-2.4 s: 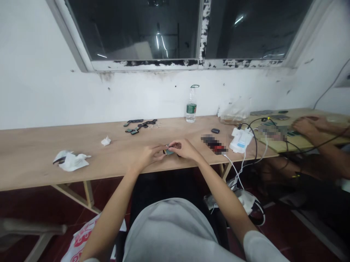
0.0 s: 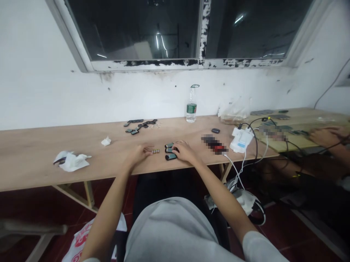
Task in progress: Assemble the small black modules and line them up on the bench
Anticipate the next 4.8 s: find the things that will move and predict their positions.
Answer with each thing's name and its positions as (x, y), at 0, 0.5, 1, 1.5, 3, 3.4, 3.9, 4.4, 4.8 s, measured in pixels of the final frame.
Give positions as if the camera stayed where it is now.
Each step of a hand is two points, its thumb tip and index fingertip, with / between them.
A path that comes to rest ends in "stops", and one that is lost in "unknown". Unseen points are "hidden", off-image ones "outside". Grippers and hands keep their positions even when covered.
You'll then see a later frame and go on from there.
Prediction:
left hand: (153, 153)/(154, 147) (155, 152)/(154, 149) (162, 152)/(166, 148) (161, 152)/(165, 150) (151, 153)/(153, 150) (150, 152)/(151, 150) (150, 152)/(151, 152) (153, 151)/(151, 154) (160, 152)/(165, 142)
right hand: (173, 151)/(172, 152) (173, 146)/(169, 143) (168, 147)/(164, 143) (169, 145)/(165, 144) (173, 143)/(173, 147) (170, 146)/(168, 145) (168, 141)/(170, 141) (171, 144)/(172, 143) (167, 144)/(167, 142)

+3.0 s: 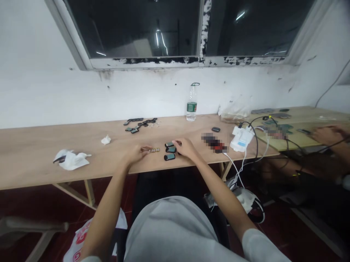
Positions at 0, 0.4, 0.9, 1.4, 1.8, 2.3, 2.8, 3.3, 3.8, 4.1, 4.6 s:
left hand: (150, 152)/(153, 149) (150, 151)/(151, 148) (150, 151)/(151, 150) (153, 149)/(151, 153) (160, 150)/(165, 141) (161, 151)/(164, 144) (162, 151)/(165, 146) (162, 152)/(166, 147) (153, 144)/(157, 144) (147, 146)/(148, 147) (150, 151)/(150, 151)
right hand: (173, 142)/(173, 145) (170, 144)/(167, 143) (168, 140)/(170, 140) (170, 142)/(172, 141) (167, 143)/(167, 140) (166, 145)/(165, 143) (167, 146)/(166, 143) (168, 144)/(168, 141) (172, 141)/(172, 139) (170, 141)/(170, 141) (175, 142)/(174, 143)

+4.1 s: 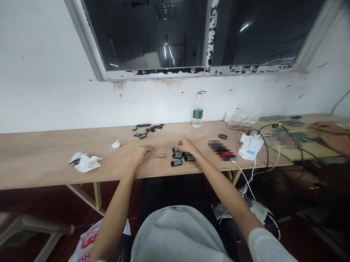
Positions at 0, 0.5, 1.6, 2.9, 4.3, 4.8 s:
left hand: (155, 151)/(156, 152) (157, 156)/(158, 156) (155, 153)/(157, 153) (155, 155)/(158, 153) (162, 157)/(163, 156) (161, 154)/(163, 154)
right hand: (177, 147)/(177, 147) (182, 147)/(181, 148) (198, 151)/(197, 152) (198, 151)/(197, 151) (180, 167)/(177, 161) (178, 161)/(177, 158)

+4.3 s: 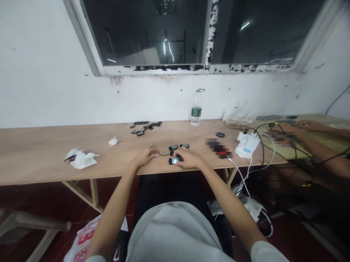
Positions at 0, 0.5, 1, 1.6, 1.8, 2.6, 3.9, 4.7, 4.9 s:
small black module with green face: (174, 161) (175, 156) (175, 151) (175, 150) (176, 152) (174, 160) stops
small black module with green face: (187, 156) (187, 156) (187, 156) (187, 156) (187, 156) (187, 156) (185, 150) (178, 150) (178, 150)
left hand: (160, 154)/(161, 154) (159, 152)/(160, 151) (169, 152)/(171, 149) (172, 151)/(171, 148) (174, 158)/(171, 151) (174, 163)/(175, 159) (164, 152)/(167, 150) (175, 152)/(176, 150) (176, 154)/(174, 151)
right hand: (177, 164)/(174, 159) (176, 158)/(175, 155) (175, 148)/(174, 147) (175, 148)/(173, 146) (175, 153)/(173, 150) (187, 151)/(188, 153) (187, 150)/(185, 149) (179, 150)/(178, 149) (179, 151)/(176, 149)

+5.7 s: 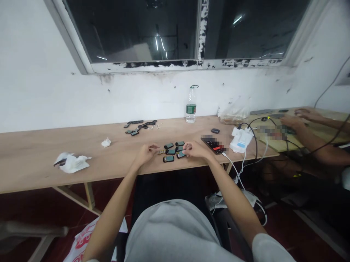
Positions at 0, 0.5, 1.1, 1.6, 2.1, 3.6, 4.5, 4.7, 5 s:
left hand: (160, 148)/(160, 148) (163, 153)/(162, 146) (160, 153)/(160, 152) (167, 150)/(168, 147) (171, 151)/(170, 149) (162, 154)/(163, 152) (165, 150)/(167, 146) stops
right hand: (183, 153)/(184, 151) (181, 150)/(182, 152) (182, 150)/(185, 148) (177, 147)/(180, 145) (174, 149)/(175, 147) (176, 147)/(174, 149) (168, 146)/(170, 146) stops

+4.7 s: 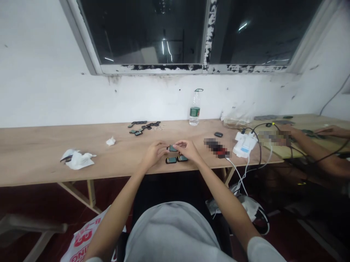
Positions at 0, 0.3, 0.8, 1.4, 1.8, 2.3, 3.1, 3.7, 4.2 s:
small black module with green face: (183, 145) (183, 145) (183, 145) (183, 145) (183, 145) (188, 146) (179, 145) (174, 147) (176, 149)
left hand: (169, 150)/(170, 147) (170, 150)/(169, 149) (171, 154)/(170, 148) (175, 154)/(175, 153) (166, 152)/(168, 151) (166, 154)/(167, 154) (169, 149)/(168, 147) (171, 149)/(171, 149) (175, 152)/(171, 150)
right hand: (173, 146)/(175, 146) (173, 146)/(174, 148) (172, 148)/(172, 147) (184, 140)/(182, 142) (187, 147)/(182, 146) (191, 147)/(190, 147) (180, 146)/(180, 144) (175, 148)/(176, 147) (179, 149)/(177, 147)

